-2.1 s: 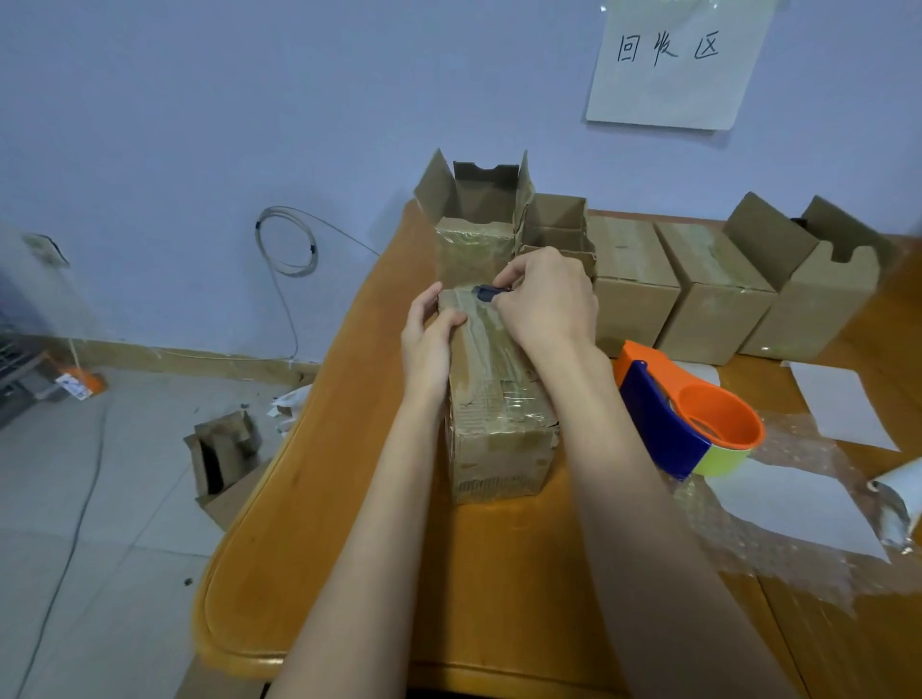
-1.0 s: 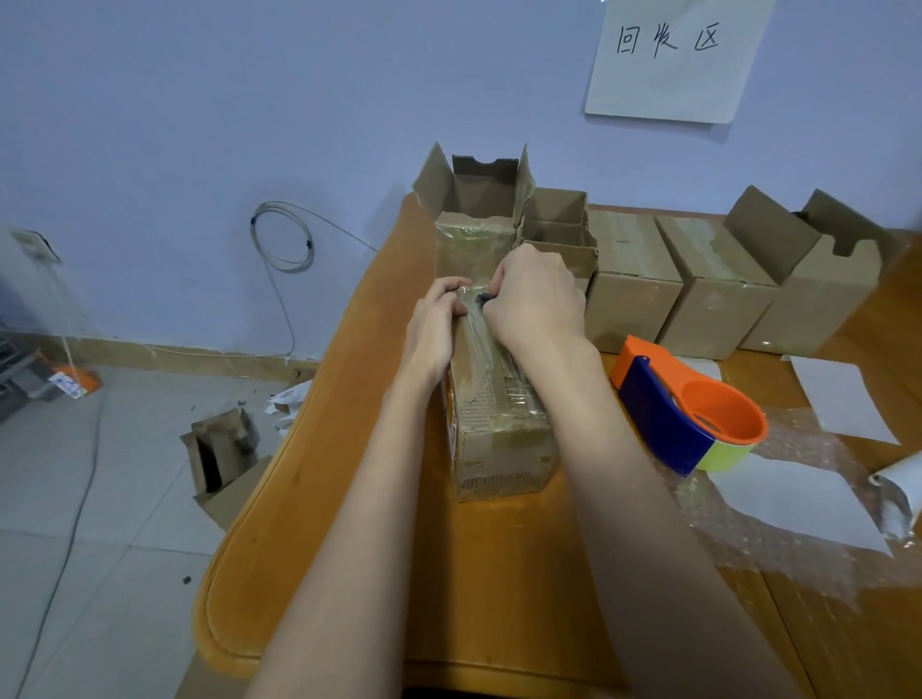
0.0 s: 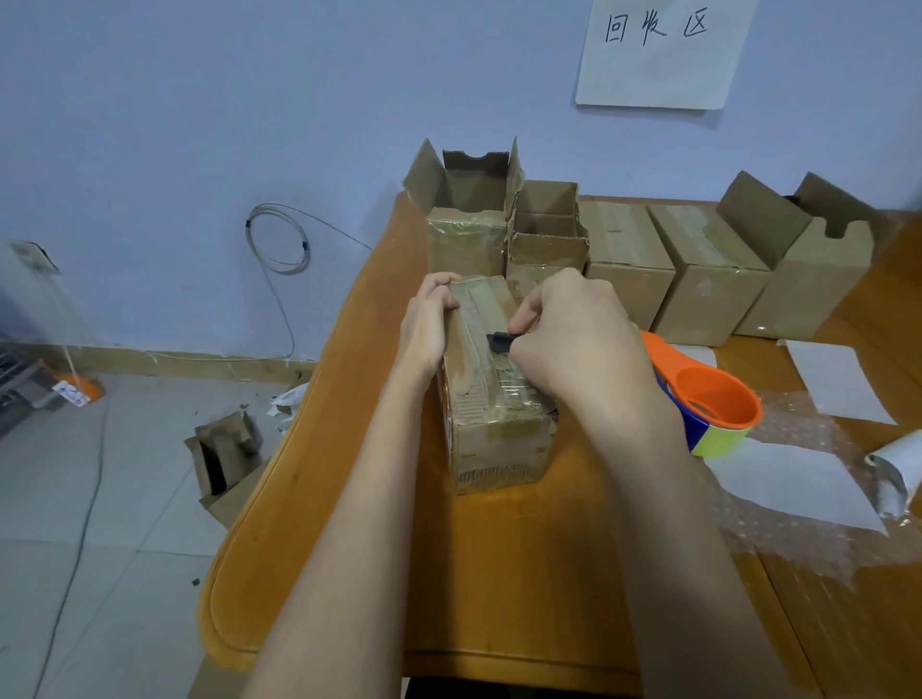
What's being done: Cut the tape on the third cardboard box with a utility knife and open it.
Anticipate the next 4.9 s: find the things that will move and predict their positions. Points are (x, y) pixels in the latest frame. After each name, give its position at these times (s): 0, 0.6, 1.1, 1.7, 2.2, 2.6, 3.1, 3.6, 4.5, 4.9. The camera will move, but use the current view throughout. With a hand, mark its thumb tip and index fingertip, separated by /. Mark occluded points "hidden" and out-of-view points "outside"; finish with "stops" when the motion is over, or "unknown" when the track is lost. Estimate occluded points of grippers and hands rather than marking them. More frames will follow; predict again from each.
taped cardboard box with shipping label: (494, 392) (490, 393) (487, 391) (490, 389) (493, 387) (502, 387) (501, 393) (477, 391) (466, 384) (466, 385)
black utility knife: (504, 343) (524, 362) (536, 397) (549, 416) (563, 433) (650, 402) (652, 391) (657, 383) (616, 361) (612, 374)
left hand: (457, 303)/(475, 285) (454, 302)/(474, 289) (457, 301)/(475, 290) (460, 300)/(478, 287) (459, 301)/(477, 286) (448, 301)/(461, 281) (432, 327)/(380, 287) (536, 308)/(505, 336) (518, 303)/(485, 324) (516, 301)/(483, 323)
right hand: (522, 331)/(512, 310) (529, 363)/(517, 350) (529, 394)/(521, 375) (535, 415)/(528, 384) (566, 419)/(539, 404) (631, 401)/(633, 379) (642, 393)/(648, 372) (647, 376)/(650, 370) (620, 353)/(620, 349) (612, 364)/(612, 360)

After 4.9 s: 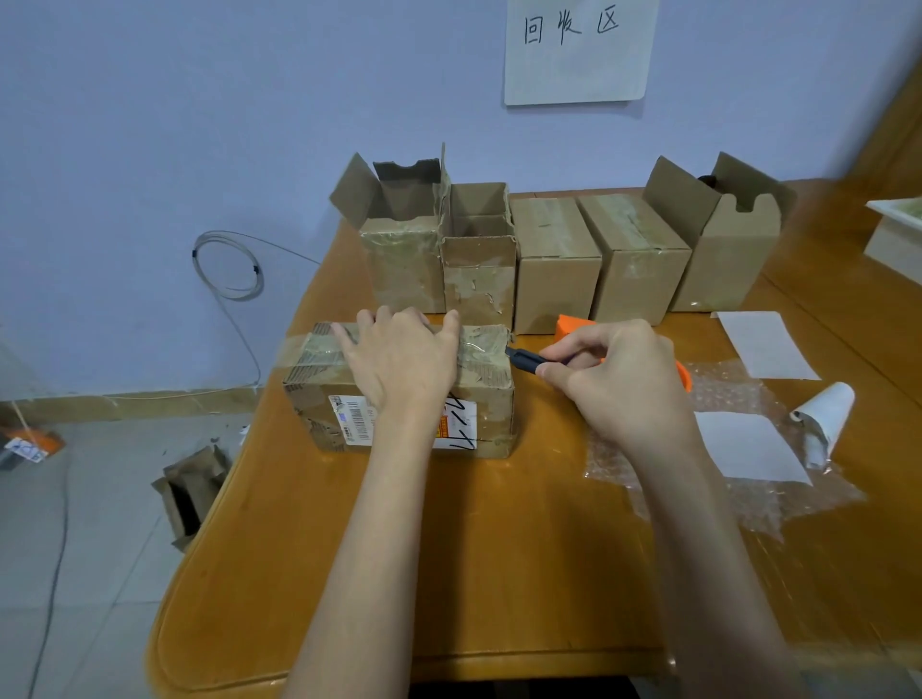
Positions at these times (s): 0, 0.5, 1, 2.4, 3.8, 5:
taped cardboard box with shipping label: (406, 392) (408, 392) (412, 390) (448, 385) (406, 377) (414, 379)
black utility knife: (539, 365) (546, 397) (580, 341) (512, 336) (550, 358) (569, 398)
left hand: (447, 304)/(423, 329) (450, 302)/(424, 325) (330, 296)/(311, 256) (450, 342)/(419, 310) (521, 372)/(477, 320) (466, 333)/(476, 316)
right hand: (537, 355)/(537, 351) (543, 388)/(544, 382) (581, 333)/(585, 332) (507, 352)/(514, 328) (562, 376)/(544, 345) (573, 418)/(562, 392)

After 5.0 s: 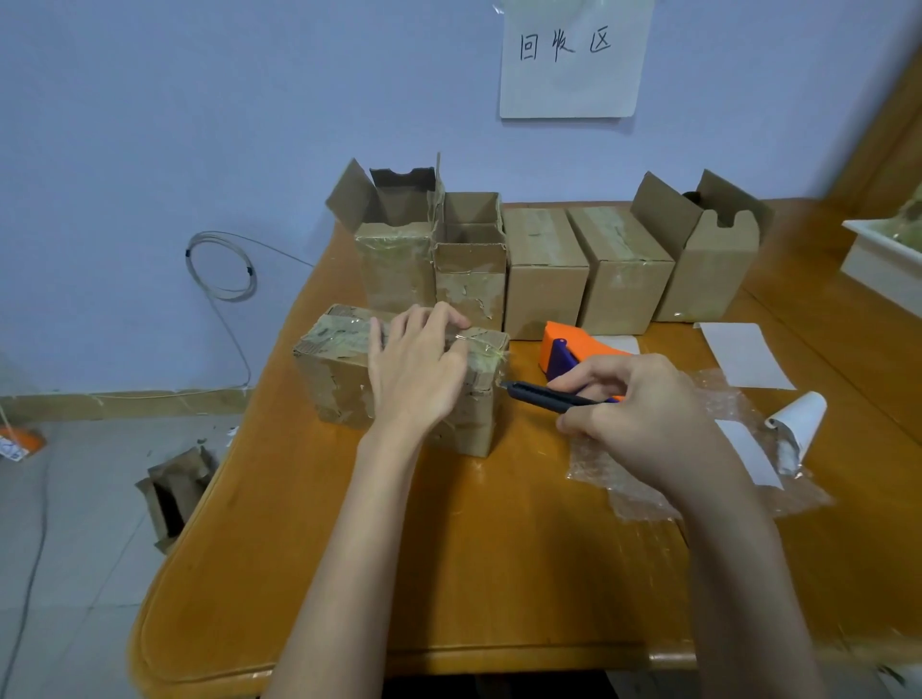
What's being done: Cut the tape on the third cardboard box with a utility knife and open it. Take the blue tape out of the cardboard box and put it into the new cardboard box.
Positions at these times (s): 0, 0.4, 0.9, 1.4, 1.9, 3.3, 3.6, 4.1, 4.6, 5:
taped cardboard box with shipping label: (403, 379) (406, 380) (414, 384) (421, 399) (412, 398) (411, 401) stops
black utility knife: (550, 398) (544, 399) (524, 413) (515, 420) hidden (539, 451) stops
blue tape roll: hidden hidden hidden hidden hidden (383, 359) (383, 359) (371, 352) (378, 336) (409, 288)
left hand: (455, 335)/(466, 320) (421, 345)/(415, 314) (385, 331)/(304, 308) (396, 330)/(345, 290) (389, 339)/(373, 303) (328, 349)/(312, 343) (333, 367)/(337, 352) (331, 350)/(343, 352) (331, 355)/(347, 350) (322, 341)/(324, 343)
right hand: (556, 418)/(545, 393) (538, 413)/(535, 379) (524, 449)/(533, 405) (521, 448)/(538, 407) (386, 369)/(432, 328) (479, 353)/(465, 350) (478, 364)/(477, 347) (359, 341)/(399, 347) (347, 343)/(389, 304) (407, 247)/(448, 233)

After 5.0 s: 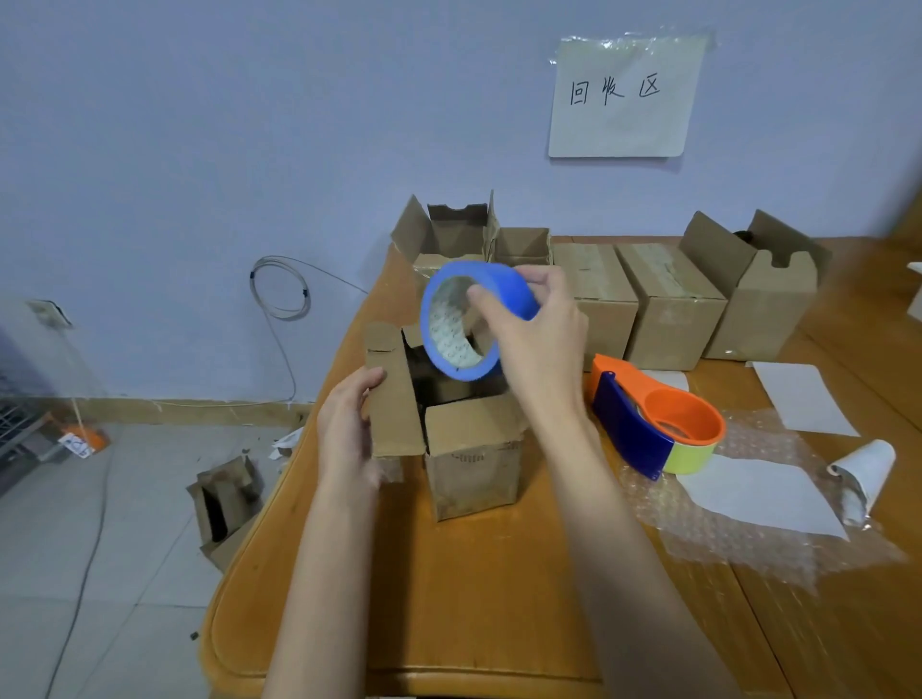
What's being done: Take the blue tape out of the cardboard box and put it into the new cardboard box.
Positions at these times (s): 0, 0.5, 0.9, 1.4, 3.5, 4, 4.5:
taped cardboard box with shipping label: (461, 429) (404, 398) (407, 398) (373, 389) (384, 290) stops
blue tape roll: (475, 320) (542, 418) (516, 465) (528, 459) stops
left hand: (388, 364)/(384, 365) (336, 346)/(331, 357) (323, 339)/(337, 351) (370, 370)/(306, 354) unknown
right hand: (473, 282)/(510, 270) (561, 379)/(585, 416) (523, 431)/(532, 437) (399, 369)/(409, 356) (441, 273)/(430, 292) (643, 263)/(616, 291) (823, 278)/(812, 287)

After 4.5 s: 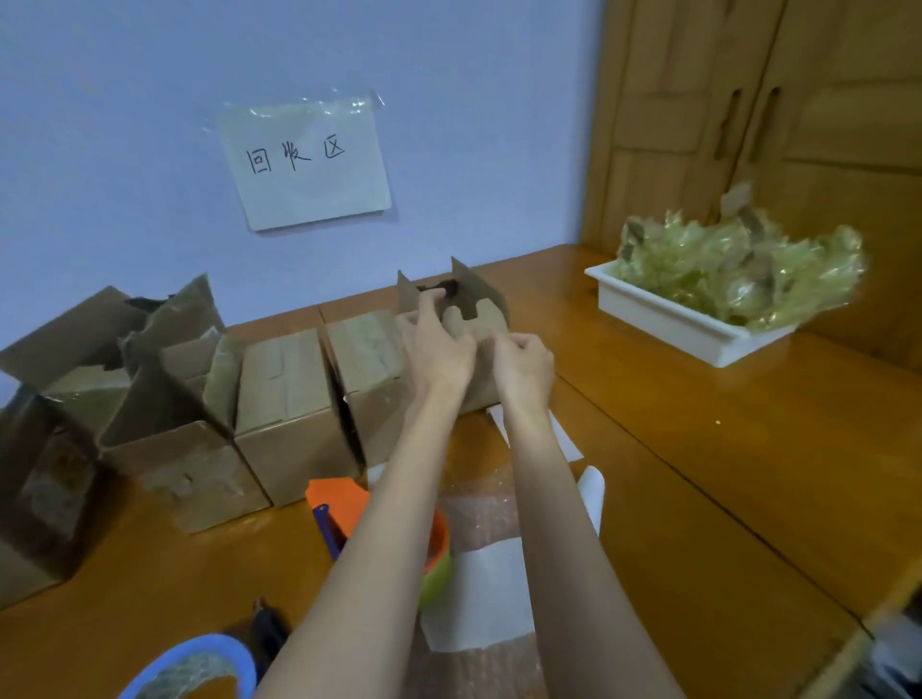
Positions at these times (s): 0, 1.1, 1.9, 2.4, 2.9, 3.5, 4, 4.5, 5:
blue tape roll: (192, 680) (192, 680) (192, 680) (192, 680) (192, 680) outside outside outside outside
cardboard box with notched flaps: (461, 334) (493, 368) (316, 474) outside outside outside outside outside outside
left hand: (460, 320)/(443, 290) (451, 335)/(468, 319) (138, 461)/(182, 428) outside outside outside outside outside outside
right hand: (496, 328)/(497, 334) (490, 365)/(545, 368) (247, 512)/(388, 428) outside outside (195, 653)/(202, 626) outside/(106, 631) outside outside

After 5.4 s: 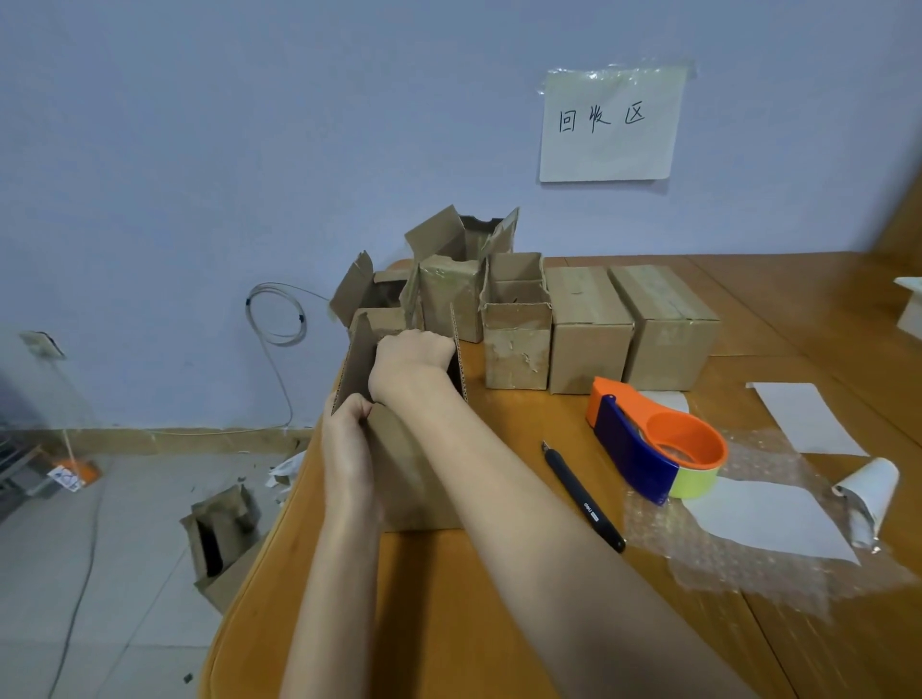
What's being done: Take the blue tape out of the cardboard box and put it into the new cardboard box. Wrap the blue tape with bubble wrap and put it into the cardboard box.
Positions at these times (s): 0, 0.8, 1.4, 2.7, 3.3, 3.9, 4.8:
clear bubble wrap sheet: (758, 519) (758, 519) (763, 500) (771, 488) (773, 469) (737, 415) (650, 440)
white paper sheet: (769, 519) (769, 519) (771, 516) (695, 553) (674, 535) stops
left hand: (376, 415)/(380, 415) (589, 374)/(597, 357) (752, 540)/(752, 537) (685, 517)/(679, 483) (733, 409)/(710, 368) (718, 354)/(707, 353) (591, 387)/(582, 385)
right hand: (382, 375)/(393, 353) (543, 285)/(529, 292) (820, 489)/(805, 466) (904, 462)/(883, 445) (865, 441)/(918, 454) (846, 389)/(801, 401) (719, 425)/(717, 426)

